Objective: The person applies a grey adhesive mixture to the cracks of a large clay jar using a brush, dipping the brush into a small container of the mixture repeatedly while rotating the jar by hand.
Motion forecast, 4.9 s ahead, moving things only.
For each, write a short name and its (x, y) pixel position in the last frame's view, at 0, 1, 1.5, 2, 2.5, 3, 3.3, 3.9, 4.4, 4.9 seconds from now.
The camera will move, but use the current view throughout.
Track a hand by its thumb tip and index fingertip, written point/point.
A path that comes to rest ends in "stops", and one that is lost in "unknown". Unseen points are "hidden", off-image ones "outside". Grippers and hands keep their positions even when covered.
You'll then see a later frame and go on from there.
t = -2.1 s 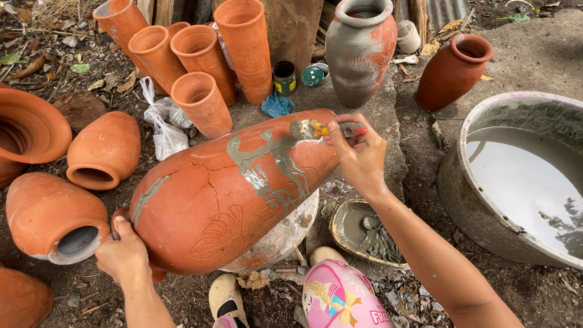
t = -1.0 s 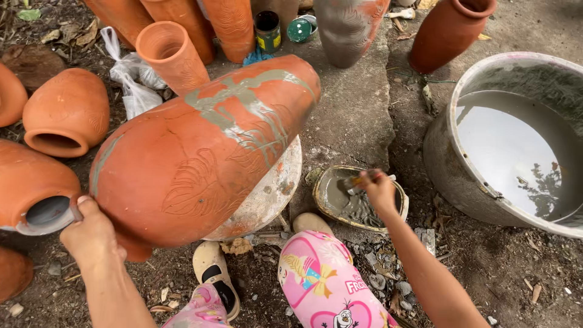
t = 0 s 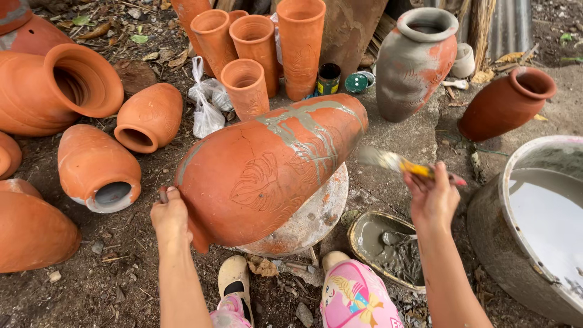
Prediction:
large cracked terracotta jar with leaf carving: (269, 171) (261, 173) (262, 174) (262, 175) (264, 176) (264, 174) (264, 174) (257, 171) (265, 168) (269, 171)
paintbrush with yellow and red handle: (412, 168) (279, 134) (278, 124) (269, 118) (264, 115) (255, 123) (256, 121) (410, 222) (385, 236) (403, 159)
right hand: (440, 168)/(428, 170) (294, 119)/(292, 122) (289, 110)/(288, 113) (278, 105)/(279, 107) (271, 100)/(273, 104) (261, 104)/(264, 107) (266, 100)/(268, 103) (421, 212)/(421, 217) (384, 231)/(386, 228) (431, 158)/(423, 161)

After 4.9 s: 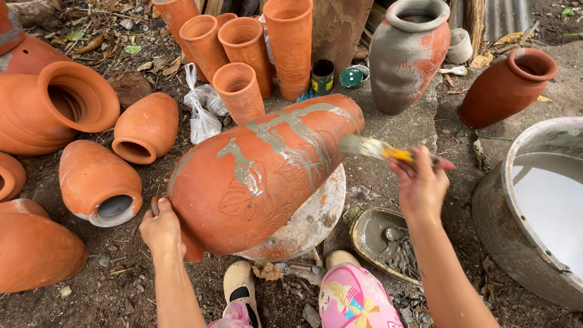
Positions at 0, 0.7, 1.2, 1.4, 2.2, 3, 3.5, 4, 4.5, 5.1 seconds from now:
paintbrush with yellow and red handle: (396, 154) (300, 121) (300, 130) (309, 130) (316, 163) (288, 126) (296, 121) (301, 137) (429, 162) (380, 230)
left hand: (161, 198)/(164, 198) (162, 197)/(169, 203) (160, 197)/(170, 203) (161, 197)/(170, 203) (161, 198)/(168, 203) (164, 202)/(171, 207) (165, 199)/(173, 208) (165, 198)/(174, 204) (164, 196)/(170, 204) (158, 198)/(166, 205)
right hand: (424, 151)/(417, 155) (315, 108)/(313, 114) (311, 117)/(311, 118) (318, 119)/(319, 121) (327, 157)/(328, 152) (296, 111)/(298, 114) (302, 109)/(304, 111) (308, 123)/(309, 123) (455, 150)/(449, 155) (376, 228)/(378, 224)

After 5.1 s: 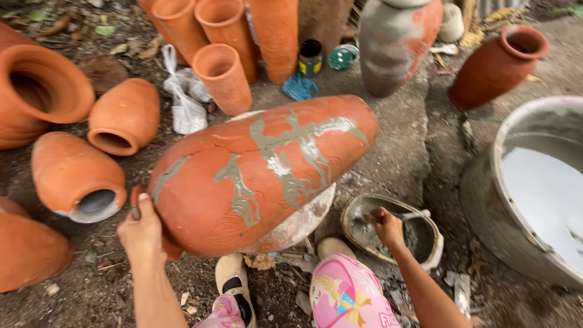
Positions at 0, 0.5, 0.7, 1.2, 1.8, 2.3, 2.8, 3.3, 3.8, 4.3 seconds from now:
large cracked terracotta jar with leaf carving: (255, 173) (264, 176) (265, 177) stops
paintbrush with yellow and red handle: (375, 217) (421, 201) (415, 153) (275, 136) (266, 129) (267, 134) (269, 134) (275, 131) (277, 134) (282, 130)
left hand: (142, 196)/(153, 203) (147, 193)/(152, 199) (150, 193)/(154, 197) (153, 197)/(166, 209) stops
right hand: (372, 215)/(374, 211) (444, 194)/(432, 198) (443, 145)/(432, 151) (291, 118)/(288, 121) (272, 117)/(273, 114) (272, 119)/(274, 115) (275, 119)/(276, 115) (280, 117)/(280, 116) (283, 119)/(284, 115) (287, 118)/(288, 115)

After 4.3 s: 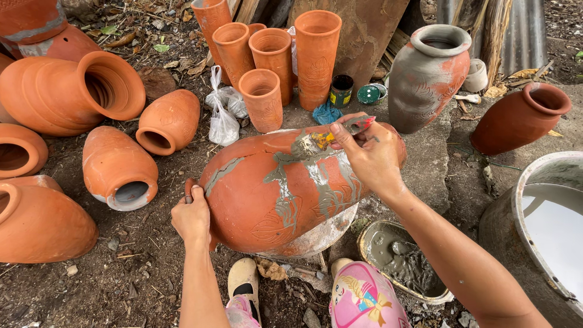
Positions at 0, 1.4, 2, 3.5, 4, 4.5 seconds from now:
large cracked terracotta jar with leaf carving: (293, 187) (298, 189) (303, 189) stops
paintbrush with yellow and red handle: (329, 138) (395, 246) (368, 140) (302, 130) (305, 141) (294, 140)
right hand: (336, 128)/(335, 126) (399, 241)/(401, 240) (393, 132)/(394, 128) (303, 124)/(310, 115) (311, 130)/(318, 120) (297, 132)/(305, 121)

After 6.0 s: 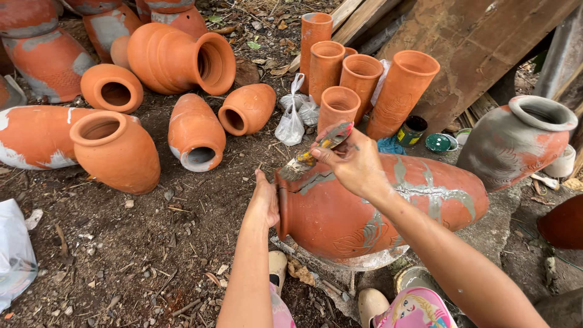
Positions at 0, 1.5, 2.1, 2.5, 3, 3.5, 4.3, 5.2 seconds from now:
large cracked terracotta jar with leaf carving: (375, 202) (350, 197) (343, 200) (355, 194) (376, 201) (382, 200) stops
paintbrush with yellow and red handle: (312, 153) (558, 286) (439, 287) (473, 305) (407, 160) (325, 164) (323, 166) (338, 155)
left hand: (258, 168)/(293, 181) (248, 167)/(277, 175) (249, 168)/(266, 177) (252, 168)/(274, 171) (259, 170)/(282, 171) (261, 171)/(289, 171) (263, 168)/(289, 171) (265, 167)/(284, 175)
right hand: (316, 150)/(322, 140) (574, 284)/outside (440, 288)/(437, 284) (493, 302)/(495, 309) (436, 158)/(431, 159) (342, 156)/(339, 154) (330, 158)/(331, 153) (344, 148)/(346, 142)

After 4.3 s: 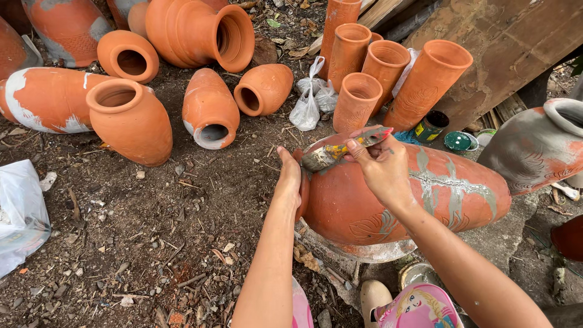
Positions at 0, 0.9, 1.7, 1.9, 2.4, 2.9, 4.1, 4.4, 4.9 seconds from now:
large cracked terracotta jar with leaf carving: (398, 191) (397, 193) (394, 192) (393, 193) (392, 194) (388, 195) (378, 195) stops
paintbrush with yellow and red handle: (343, 149) (360, 139) (385, 129) (392, 128) (398, 129) (413, 131) (434, 151) (431, 153) (421, 155)
left hand: (280, 148)/(304, 155) (281, 148)/(299, 158) (281, 148)/(298, 159) (280, 149)/(298, 157) (279, 150)/(292, 162) (275, 150)/(295, 160) (271, 148)/(285, 157) stops
right hand: (352, 142)/(353, 137) (367, 132)/(370, 126) (391, 122)/(394, 116) (398, 120)/(400, 114) (409, 120)/(412, 114) (427, 121)/(429, 116) (450, 143)/(450, 138) (446, 145)/(447, 140) (435, 151)/(438, 142)

